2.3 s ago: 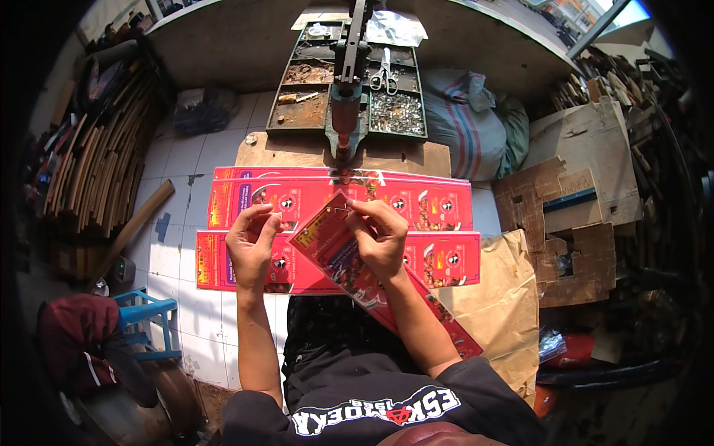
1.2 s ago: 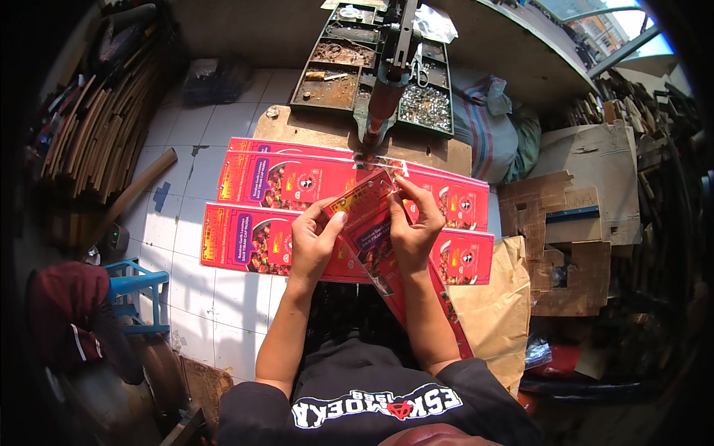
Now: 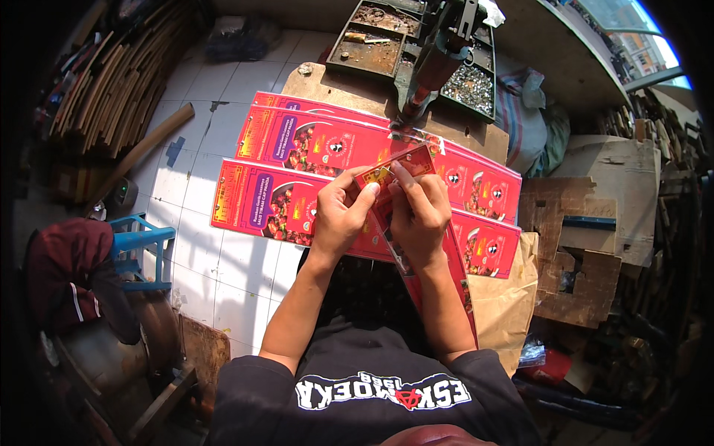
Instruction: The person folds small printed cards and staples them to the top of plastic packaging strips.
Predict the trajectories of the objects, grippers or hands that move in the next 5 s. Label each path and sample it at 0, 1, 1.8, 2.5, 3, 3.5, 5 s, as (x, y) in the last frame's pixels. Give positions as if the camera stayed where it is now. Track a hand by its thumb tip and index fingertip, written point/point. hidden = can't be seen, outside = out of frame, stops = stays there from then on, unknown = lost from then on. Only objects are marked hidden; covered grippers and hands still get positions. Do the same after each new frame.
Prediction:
red printed packaging strip: (428, 245) (427, 245) (426, 243) (426, 243) (413, 251) (404, 254) (425, 241)
left hand: (375, 186)/(376, 170) (375, 186)/(375, 169) (370, 186)/(371, 168) (371, 185)/(372, 168) (350, 198)/(349, 175) (338, 205)/(337, 181) (367, 185)/(368, 167)
right hand: (399, 188)/(396, 165) (398, 185)/(397, 169) (391, 183)/(391, 168) (392, 183)/(393, 168) (367, 199)/(364, 183) (352, 207)/(350, 189) (388, 185)/(387, 168)

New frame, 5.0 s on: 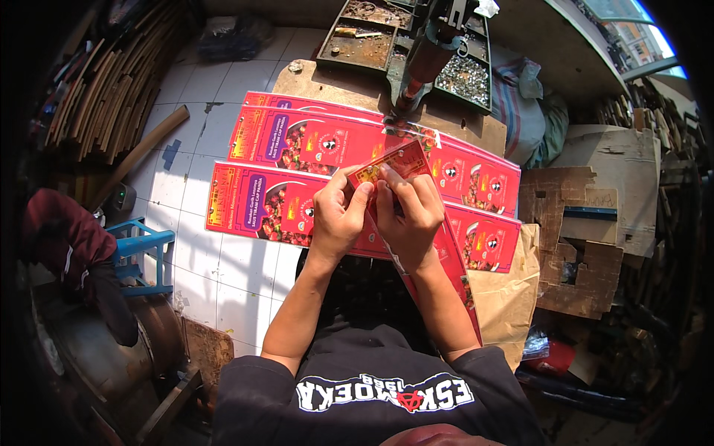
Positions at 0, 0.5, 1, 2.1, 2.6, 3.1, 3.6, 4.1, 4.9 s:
red printed packaging strip: (425, 241) (427, 241) (429, 241) (429, 241) (426, 237) (427, 240) (422, 249) (418, 285) (405, 293)
small metal binder clip: hidden hidden hidden hidden hidden (398, 170) (426, 218) (420, 267) (408, 281)
left hand: (367, 185)/(368, 167) (367, 187)/(366, 160) (368, 189)/(357, 152) (369, 189)/(353, 152) (366, 190)/(354, 154) (365, 188)/(350, 151) (360, 207)/(342, 164) (344, 273)/(344, 252) (329, 293)/(333, 280)
right hand: (388, 185)/(387, 168) (385, 184)/(383, 170) (391, 184)/(395, 169) (384, 186)/(382, 169) (374, 184)/(374, 166) (394, 180)/(400, 161) (429, 226)/(431, 204) (427, 274)/(424, 252) (417, 288)/(414, 269)

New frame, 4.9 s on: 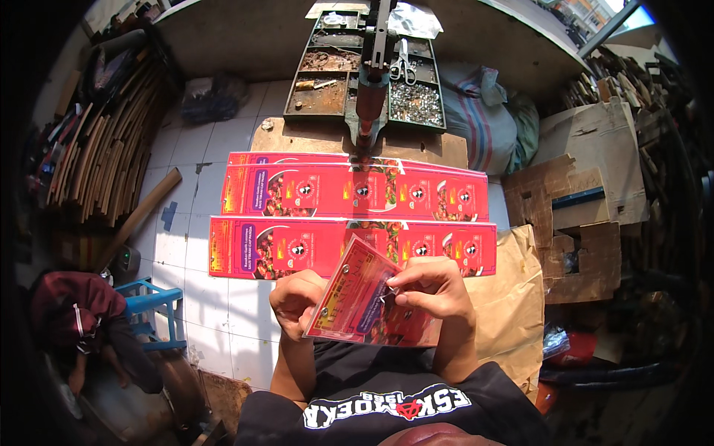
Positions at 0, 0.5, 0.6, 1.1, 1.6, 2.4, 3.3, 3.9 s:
red printed packaging strip: (393, 310) (435, 267) (436, 266) (425, 268) (415, 270) (405, 279) (351, 185) (355, 185)
small metal binder clip: (388, 294) (443, 241) (442, 239) (426, 248) (419, 250) (405, 259) (370, 310) (443, 246)
left hand: (318, 309)/(321, 299) (317, 257)/(315, 261) (321, 255)/(318, 254) (365, 224)/(361, 211) (334, 213)/(342, 218) (344, 250)/(350, 243) (200, 201)/(209, 194) (211, 182)/(207, 175)
right hand: (398, 300)/(391, 282) (444, 255)/(448, 235) (443, 253)/(448, 233) (429, 261)/(433, 242) (423, 263)/(426, 243) (413, 273)/(413, 254) (377, 315)/(381, 304) (437, 253)/(445, 235)

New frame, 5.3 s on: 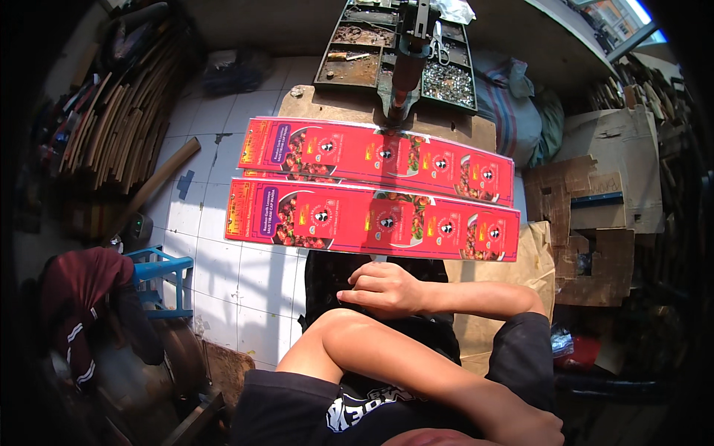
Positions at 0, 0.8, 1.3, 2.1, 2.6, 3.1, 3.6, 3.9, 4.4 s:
red printed packaging strip: (379, 222) (382, 224) (383, 228) (378, 230) (418, 252) (421, 244) stops
left hand: outside (319, 190)/(319, 183) (232, 203)/(226, 199) (226, 217)/(212, 182) (372, 204)/(379, 178) (380, 204)/(383, 179) stops
right hand: (355, 299)/(343, 293) (508, 228)/(522, 214) (523, 227)/(531, 217) (537, 231)/(549, 225) (437, 210)/(445, 183) (407, 189)/(407, 165) (405, 189)/(403, 167) stops

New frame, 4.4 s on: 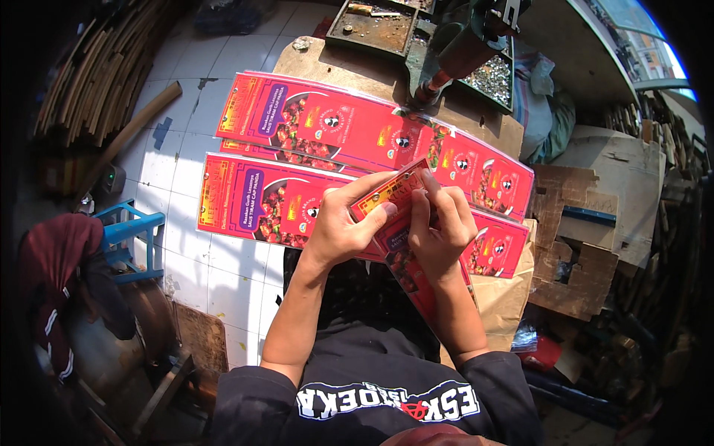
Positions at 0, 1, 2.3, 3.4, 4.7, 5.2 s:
red printed packaging strip: (425, 248) (422, 252) (425, 254) (427, 259) (434, 260) (435, 260)
right hand: (422, 192)/(426, 173) (416, 198)/(415, 172) (420, 195)/(425, 178) (417, 204)/(421, 189) (408, 213)/(404, 196) (405, 211)/(405, 198)

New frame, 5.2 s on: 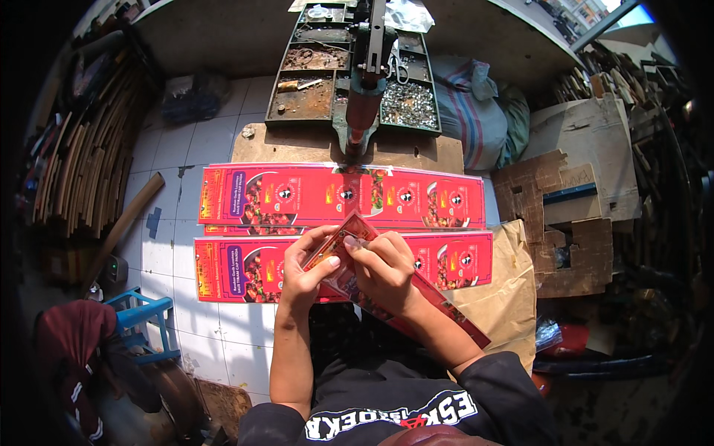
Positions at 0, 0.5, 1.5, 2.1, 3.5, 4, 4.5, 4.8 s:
left hand: (335, 260)/(335, 227) (335, 258)/(339, 229) (327, 248)/(326, 237) (303, 251)/(288, 225) (343, 249)/(343, 233) stops
right hand: (360, 252)/(351, 242) (360, 243)/(364, 231) (362, 236)/(362, 219) (367, 231)/(368, 216) (359, 249)/(357, 232) (361, 244)/(357, 230) (363, 246)/(351, 236) (360, 244)/(348, 236)

